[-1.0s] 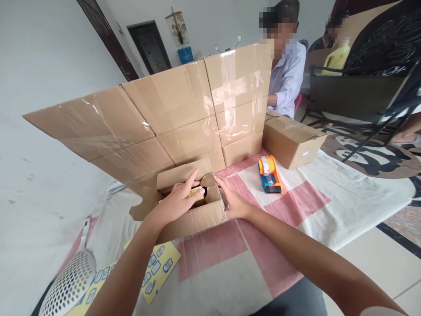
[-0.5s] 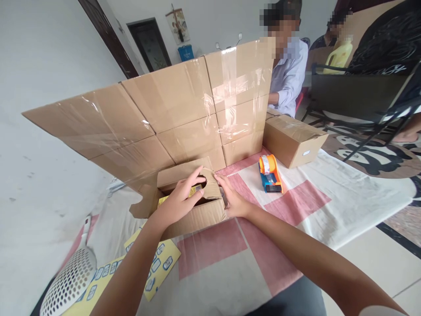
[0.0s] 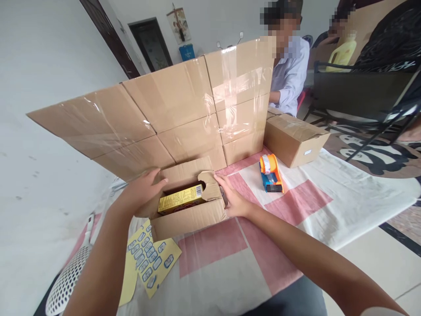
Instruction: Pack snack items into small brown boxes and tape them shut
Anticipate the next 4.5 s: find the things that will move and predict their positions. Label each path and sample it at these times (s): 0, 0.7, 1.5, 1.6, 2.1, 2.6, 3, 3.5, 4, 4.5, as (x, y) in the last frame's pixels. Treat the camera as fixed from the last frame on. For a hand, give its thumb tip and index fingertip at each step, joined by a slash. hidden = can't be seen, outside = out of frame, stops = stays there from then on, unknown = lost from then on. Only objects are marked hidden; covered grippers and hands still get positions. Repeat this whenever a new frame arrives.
left hand: (165, 178)/(157, 168) (165, 193)/(150, 173) (167, 258)/(159, 198) (169, 257)/(159, 198) (164, 273)/(159, 205) (170, 232)/(167, 218) (170, 231)/(167, 221) (170, 230)/(168, 222) (169, 232)/(168, 219) (167, 230)/(163, 215)
right hand: (215, 214)/(213, 176) (219, 197)/(212, 175) (221, 206)/(206, 188) (219, 205)/(207, 188) (215, 201)/(211, 191) (219, 194)/(211, 181) (219, 196)/(211, 177) (219, 197)/(211, 177) (220, 195)/(211, 178) (237, 169)/(234, 163)

